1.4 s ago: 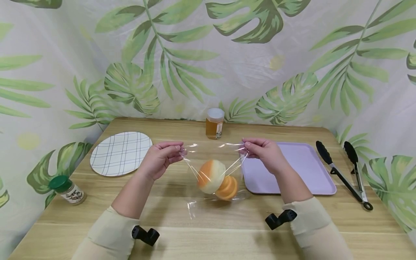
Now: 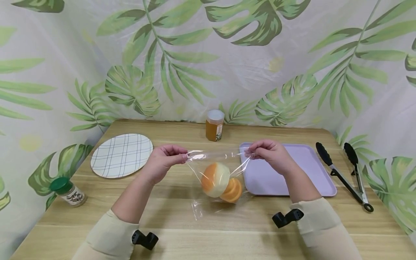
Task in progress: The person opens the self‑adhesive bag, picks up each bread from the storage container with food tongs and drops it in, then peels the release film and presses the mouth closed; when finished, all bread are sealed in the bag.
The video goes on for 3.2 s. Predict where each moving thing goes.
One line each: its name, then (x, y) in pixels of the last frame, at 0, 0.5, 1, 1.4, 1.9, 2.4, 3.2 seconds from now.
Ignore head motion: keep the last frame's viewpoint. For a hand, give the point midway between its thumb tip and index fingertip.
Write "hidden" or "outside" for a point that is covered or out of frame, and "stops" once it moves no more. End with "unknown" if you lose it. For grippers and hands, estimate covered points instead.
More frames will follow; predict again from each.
left hand: (180, 155) (181, 154) (181, 149) (191, 152) (192, 153) (192, 154) (183, 151)
right hand: (244, 151) (240, 152) (239, 148) (240, 147) (218, 147) (208, 161) (226, 154)

